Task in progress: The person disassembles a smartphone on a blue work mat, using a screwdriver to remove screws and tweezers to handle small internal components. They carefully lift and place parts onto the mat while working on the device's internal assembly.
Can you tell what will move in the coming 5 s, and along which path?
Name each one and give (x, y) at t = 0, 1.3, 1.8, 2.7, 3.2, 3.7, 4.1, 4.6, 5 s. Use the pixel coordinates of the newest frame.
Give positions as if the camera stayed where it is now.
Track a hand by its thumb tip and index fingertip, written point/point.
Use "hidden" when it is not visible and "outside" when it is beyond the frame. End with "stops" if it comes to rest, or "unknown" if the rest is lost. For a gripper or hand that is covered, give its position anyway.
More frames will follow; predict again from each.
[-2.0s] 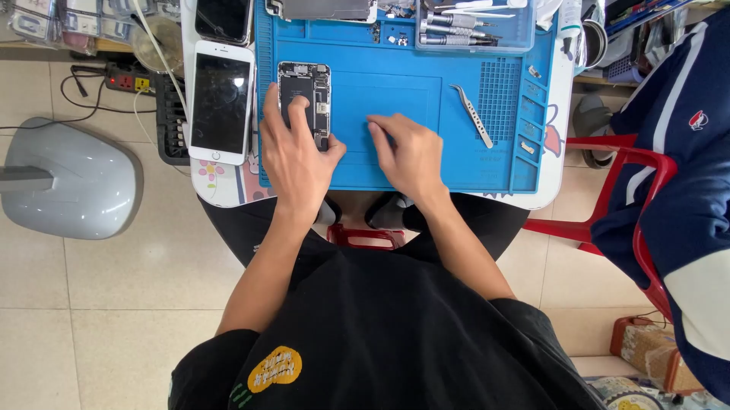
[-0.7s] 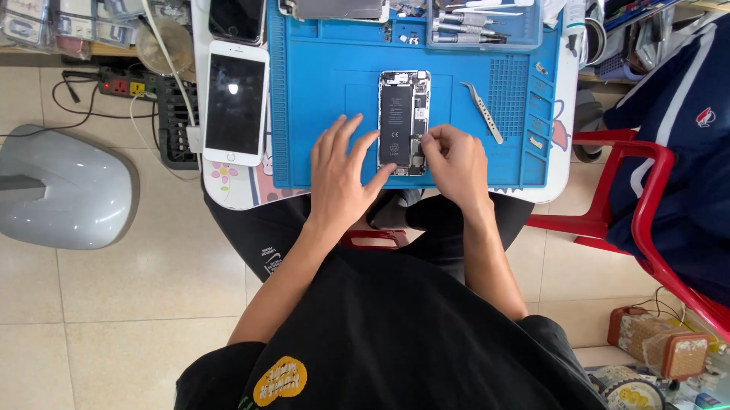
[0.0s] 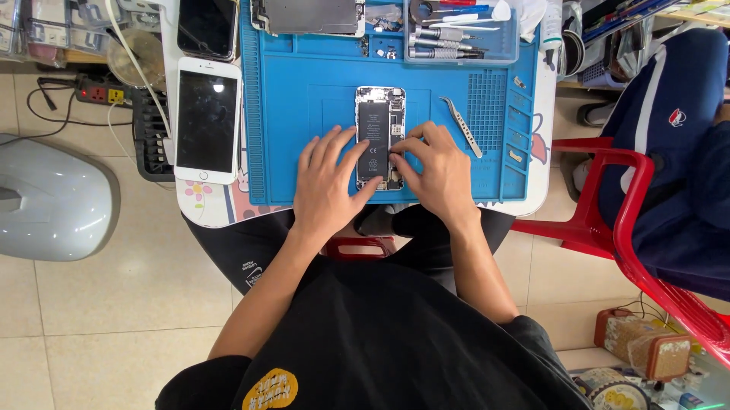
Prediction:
black phone battery: (373, 139) (382, 130) (397, 70) outside outside outside outside outside outside
right hand: (392, 153)/(396, 150) (398, 133)/(404, 118) unknown

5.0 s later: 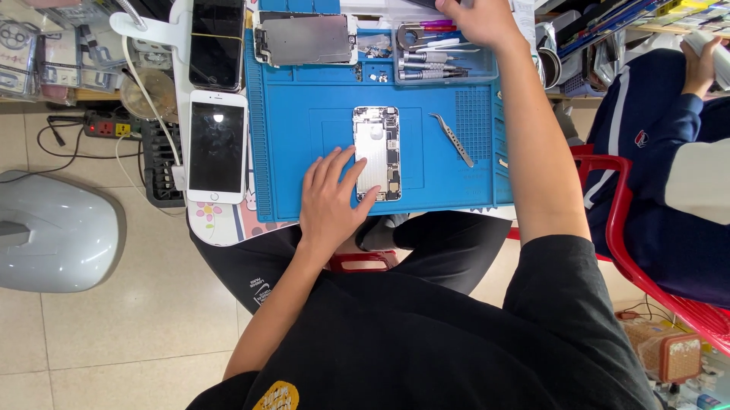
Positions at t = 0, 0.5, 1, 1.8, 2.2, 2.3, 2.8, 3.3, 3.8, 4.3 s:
small blue screwdriver: hidden hidden hidden hidden (491, 122) (485, 123) (480, 104) (474, 87) (439, 91) (414, 102)
left hand: (377, 186)/(365, 161) (378, 186)/(366, 160) (377, 186)/(365, 160) (376, 184)/(364, 156) (382, 122)/(376, 95) (386, 111)/(382, 88) (380, 117)/(383, 104) (382, 118)/(383, 103) (383, 117)/(386, 101) (387, 114)/(389, 110)
right hand: (442, 4)/outside (476, 28)/(462, 18) (479, 17)/(474, 12) (521, 69)/(519, 66) (485, 121)/(484, 119) (470, 117)/(466, 116) (454, 89)/(464, 83) (457, 83)/(469, 81) (435, 87)/(418, 96) (409, 98)/(407, 106)

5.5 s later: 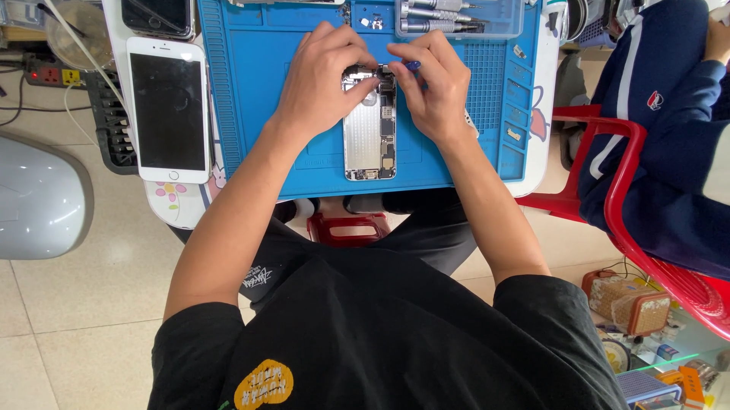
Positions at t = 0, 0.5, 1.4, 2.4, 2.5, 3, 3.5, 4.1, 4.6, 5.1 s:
curved metal tweezers: (469, 121) (469, 121) (469, 121) (469, 121) (469, 121) (469, 121) (469, 121) (469, 121) (469, 121) (491, 84)
small blue screwdriver: (407, 66) (398, 58) (399, 63) (426, 55) (425, 54) (409, 58) (422, 69) (515, 85) (490, 88) (490, 88)
left hand: (382, 83)/(375, 67) (381, 79)/(384, 70) (381, 73)/(383, 70) (382, 84)/(383, 71) (384, 89)/(382, 66) (386, 82)/(381, 77) (384, 76)/(380, 79) (378, 67)/(383, 72) (386, 72)/(381, 70) (388, 73)/(382, 67)
right hand: (394, 61)/(392, 48) (400, 59)/(406, 47) (407, 61)/(406, 44) (427, 55)/(441, 26) (428, 54)/(443, 25) (408, 61)/(422, 38) (427, 59)/(443, 51) (508, 86)/(511, 93) (478, 93)/(487, 94) (483, 103)/(493, 92)

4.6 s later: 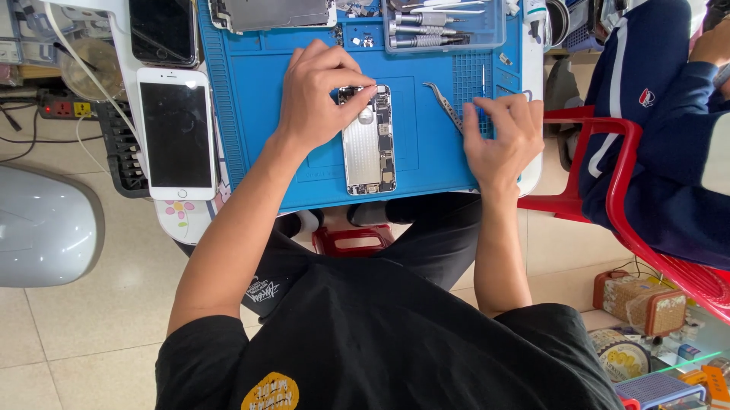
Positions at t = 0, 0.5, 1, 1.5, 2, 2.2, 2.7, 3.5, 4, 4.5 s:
curved metal tweezers: (447, 109) (474, 92) (471, 65) (484, 74) hidden hidden hidden (438, 72) (436, 76) (419, 83)
small blue screwdriver: (484, 93) (484, 93) (433, 73) (447, 88) outside outside outside outside stops
left hand: (377, 87)/(373, 85) (380, 88)/(373, 83) (377, 84)/(372, 83) (377, 83)/(371, 81) (376, 83)/(372, 82) (375, 82)/(371, 80) (375, 82)/(371, 80) (373, 78)/(368, 75) (371, 74)/(367, 70) (365, 66)/(364, 63)
right hand: (467, 101)/(476, 102) (471, 110)/(480, 99) (429, 80)/(445, 93) (452, 93)/(456, 97) outside outside outside (424, 53)/(425, 46) (409, 71)/(404, 68) (392, 76)/(392, 74)

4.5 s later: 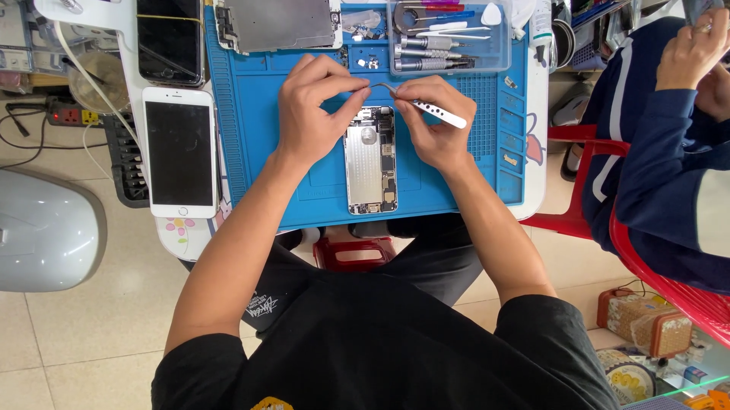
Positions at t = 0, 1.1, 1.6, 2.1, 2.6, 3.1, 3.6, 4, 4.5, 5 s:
curved metal tweezers: (424, 106) (428, 106) (427, 104) (424, 80) (413, 79) (416, 79) (427, 112) (450, 128) (452, 116) (452, 116)
left hand: (370, 87)/(369, 84) (373, 88)/(371, 86) (371, 90)/(371, 93) (369, 98)/(366, 97) (370, 100)/(365, 101) (371, 100)/(366, 100) (374, 102)/(368, 101) (373, 100)/(368, 101) (381, 110)/(366, 108) (380, 108)/(370, 106)
right hand: (397, 98)/(397, 96) (387, 105)/(389, 99) (390, 103)/(390, 98) (406, 73)/(400, 77) (397, 78)/(394, 75) (398, 77)/(396, 75) (403, 98)/(403, 93) (458, 121)/(445, 109) (493, 27)/(492, 13) (476, 11)/(473, 11)

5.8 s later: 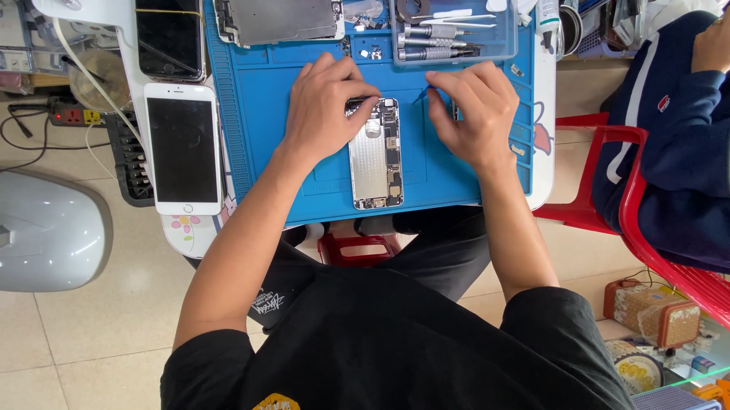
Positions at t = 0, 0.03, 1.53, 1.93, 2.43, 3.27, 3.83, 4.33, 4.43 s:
small blue screwdriver: (425, 92) (426, 91) (394, 86) (390, 88) (392, 88) (401, 98) (400, 110) stops
right hand: (428, 85)/(429, 77) (423, 86)/(427, 77) (396, 87)/(395, 67) (392, 91)/(395, 79) (392, 92)/(395, 80) (397, 100)/(399, 92) (404, 100)/(401, 96) stops

